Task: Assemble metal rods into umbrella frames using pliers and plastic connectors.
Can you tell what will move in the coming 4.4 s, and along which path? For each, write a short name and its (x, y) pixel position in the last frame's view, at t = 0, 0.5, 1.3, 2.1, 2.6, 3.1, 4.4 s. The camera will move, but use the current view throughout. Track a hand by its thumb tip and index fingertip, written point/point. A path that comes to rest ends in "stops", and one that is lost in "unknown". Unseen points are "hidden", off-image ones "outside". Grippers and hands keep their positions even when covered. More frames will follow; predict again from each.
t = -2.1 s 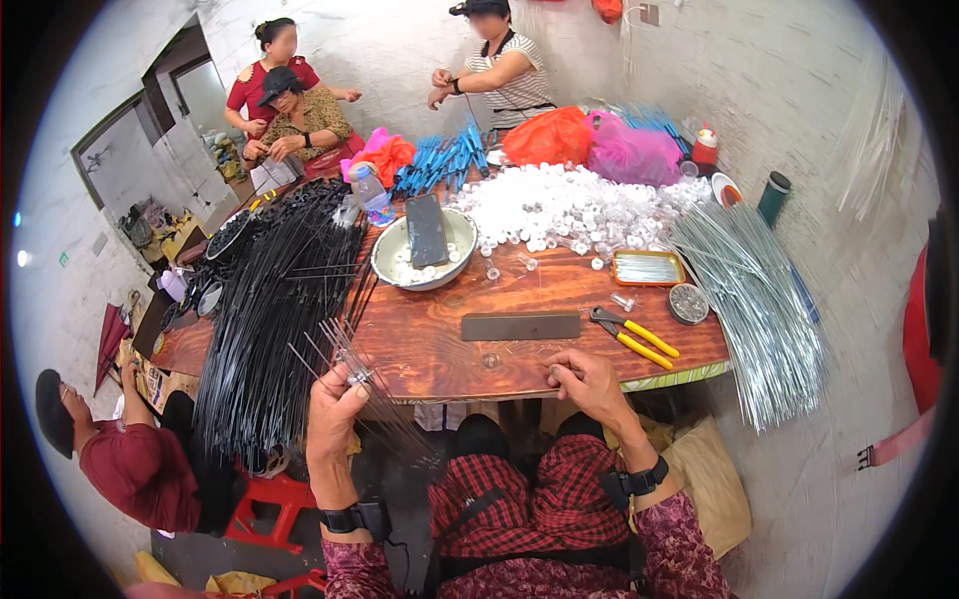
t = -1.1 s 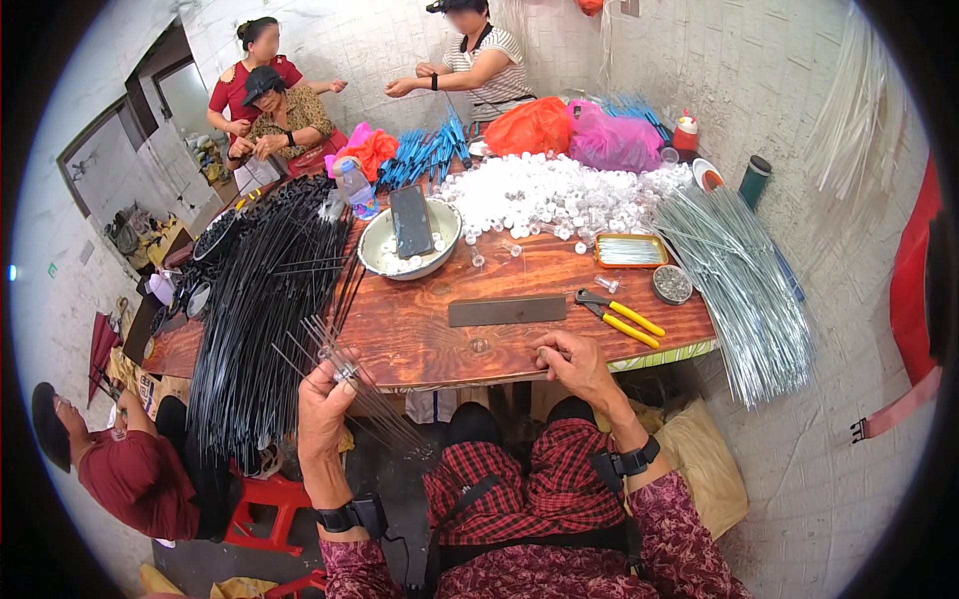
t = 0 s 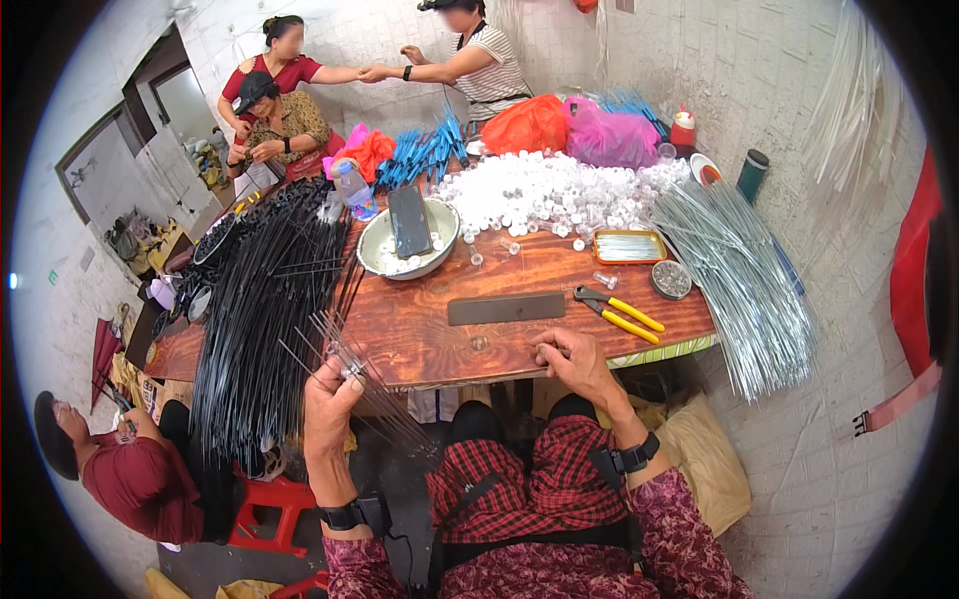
umbrella rib assembly with clear plastic connector: (357, 374) (356, 376) (353, 380) (350, 379) (348, 370) (364, 388) (358, 416)
left hand: (362, 377)/(362, 349) (362, 380)/(361, 351) (360, 382)/(360, 355) (357, 385)/(357, 355) (357, 376)/(354, 345) (372, 392)/(365, 349) (362, 427)/(360, 382)
right hand: (547, 348)/(539, 344) (547, 349)/(539, 343) (548, 347)/(540, 343) (547, 348)/(540, 342) (549, 340)/(541, 339) (441, 407)/(429, 401) (399, 441)/(401, 432)

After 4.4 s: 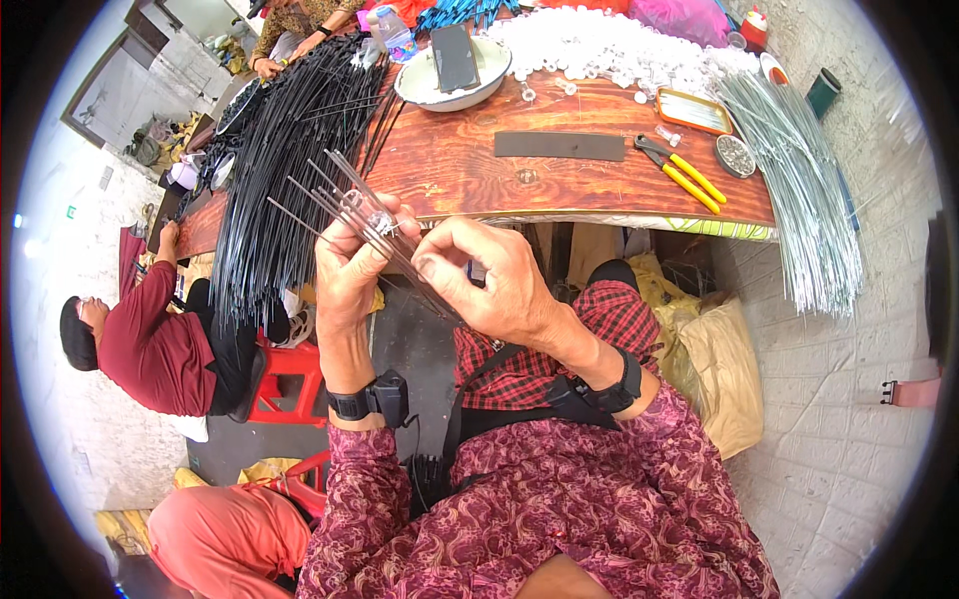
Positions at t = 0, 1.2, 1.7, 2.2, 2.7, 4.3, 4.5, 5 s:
umbrella rib assembly with clear plastic connector: (384, 235) (372, 252) (365, 264) (378, 251) (382, 260) (360, 271) (364, 269) (370, 271)
left hand: (387, 248)/(390, 199) (379, 270)/(378, 212) (373, 281)/(372, 247) (386, 259)/(381, 237) (386, 275)/(386, 244) (365, 295)/(363, 252) (368, 291)/(365, 248) (373, 297)/(372, 246)
right hand: (429, 266)/(433, 255) (419, 273)/(431, 266) (409, 283)/(417, 267) (423, 263)/(436, 249) (431, 263)/(437, 256) (405, 275)/(418, 262) (408, 270)/(420, 261) (416, 271)/(424, 258)

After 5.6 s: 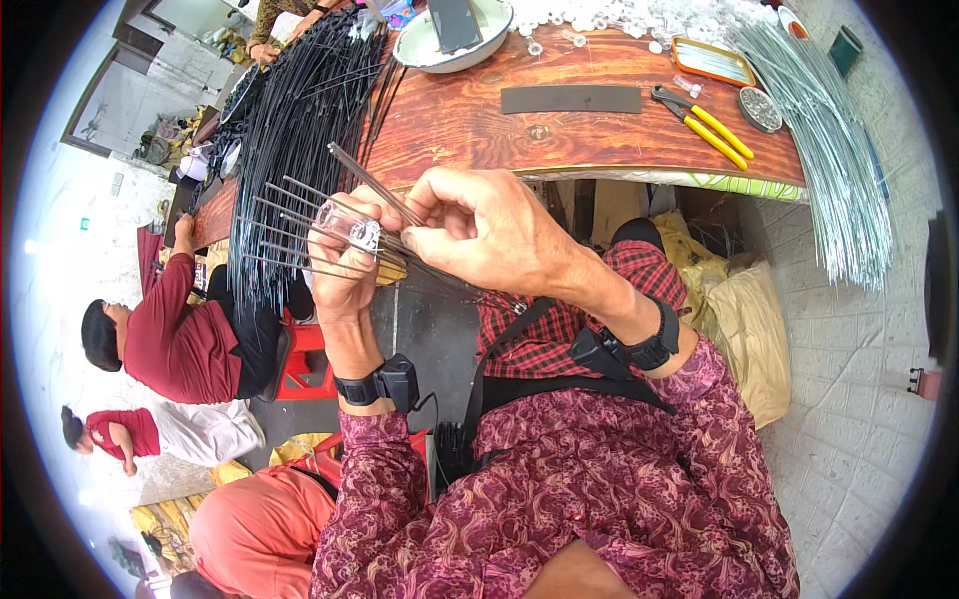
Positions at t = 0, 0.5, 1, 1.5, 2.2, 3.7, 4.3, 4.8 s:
umbrella rib assembly with clear plastic connector: (370, 237) (367, 235) (365, 235) (366, 241) (367, 237) (366, 222) (371, 214) (381, 204)
left hand: (374, 259)/(368, 211) (364, 260)/(367, 209) (367, 266)/(366, 208) (370, 248)/(361, 187) (366, 268)/(357, 211) (374, 245)/(354, 195) (371, 226)/(357, 184) (386, 212)/(360, 178)
right hand: (418, 238)/(424, 221) (419, 235)/(428, 218) (419, 234)/(428, 225) (380, 208)/(388, 185) (421, 251)/(430, 234) (420, 240)/(441, 230) (424, 238)/(438, 228) (424, 229)/(436, 218)

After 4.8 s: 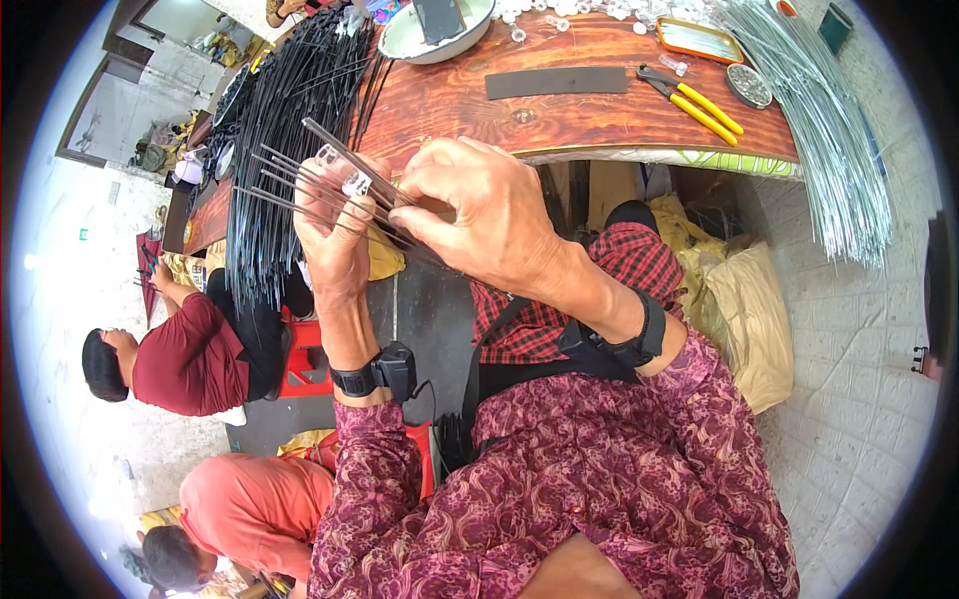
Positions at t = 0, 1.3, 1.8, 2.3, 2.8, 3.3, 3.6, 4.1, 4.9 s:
umbrella rib assembly with clear plastic connector: (363, 192) (363, 194) (360, 196) (364, 195) (370, 194) (378, 205) (387, 191) (398, 176) (380, 196)
left hand: (368, 199)/(342, 168) (356, 209)/(338, 172) (356, 215)/(342, 168) (366, 211)/(341, 165) (384, 202)/(343, 174) (397, 213)/(360, 174) (410, 193)/(392, 147) (417, 182)/(399, 131) (398, 206)/(384, 185)
right hand: (406, 214)/(417, 202) (409, 214)/(419, 198) (403, 220)/(409, 202) (409, 215)/(416, 199) (409, 210)/(420, 197) (414, 191)/(417, 163) (377, 152)/(377, 114) (383, 114)/(381, 105) (406, 154)/(417, 129)

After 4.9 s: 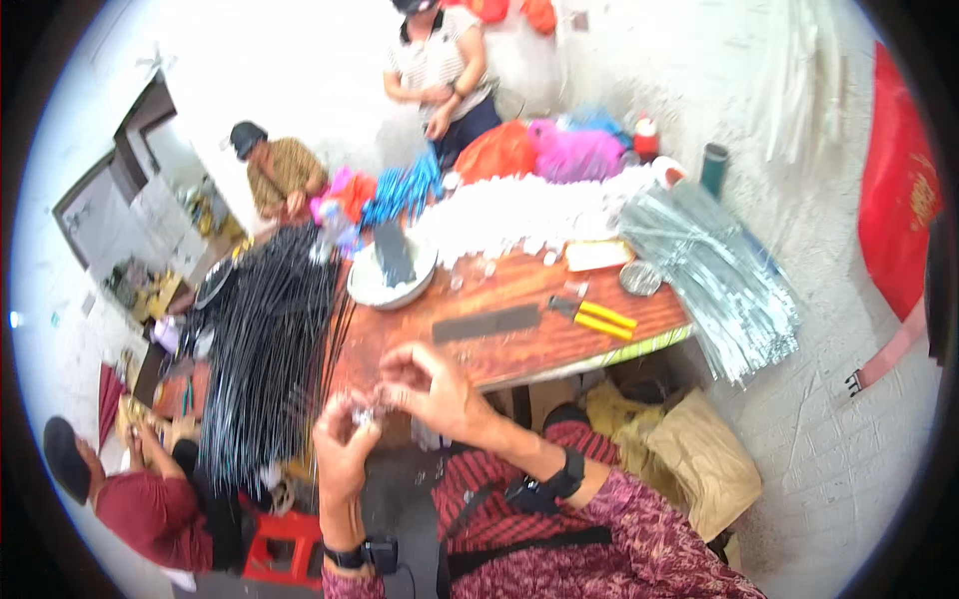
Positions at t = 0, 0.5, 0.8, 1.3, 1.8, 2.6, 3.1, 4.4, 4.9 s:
right hand: (382, 387)/(388, 368) (389, 407)/(390, 397) (396, 422)/(395, 410) (389, 428)/(388, 404) (379, 432)/(388, 415) (392, 441)/(403, 422) (387, 437)/(399, 425) (383, 432)/(394, 419) (391, 431)/(401, 413)

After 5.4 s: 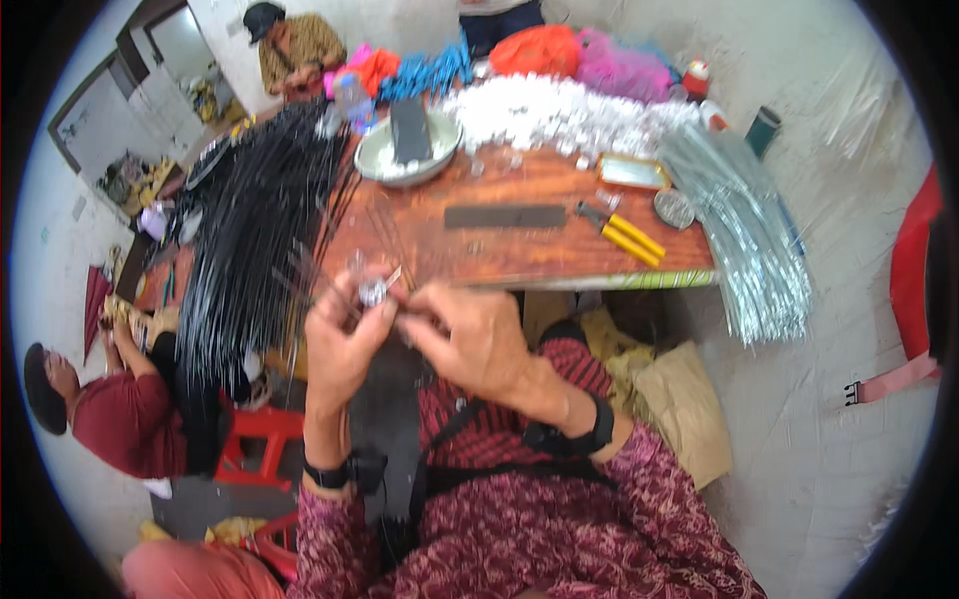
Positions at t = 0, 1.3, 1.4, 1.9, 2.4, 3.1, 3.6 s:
umbrella rib assembly with clear plastic connector: (375, 295) (371, 281) (378, 279) (367, 269) (377, 299) (343, 287) (359, 295)
yellow-handled pliers: (620, 232) (620, 232) (620, 232) (614, 228) (564, 263) (459, 293) (458, 317)
left hand: (387, 303)/(386, 270) (384, 288)/(387, 274) (394, 283)/(399, 270) (378, 277)/(379, 252) (352, 245)/(359, 227) (317, 255)/(325, 238) (378, 302)/(381, 271)
right hand: (409, 323)/(417, 304) (401, 248)/(397, 261) (396, 242)/(394, 255) (616, 240)/(631, 228) (555, 254)/(546, 278) (446, 274)/(443, 304) (456, 345)/(498, 341)

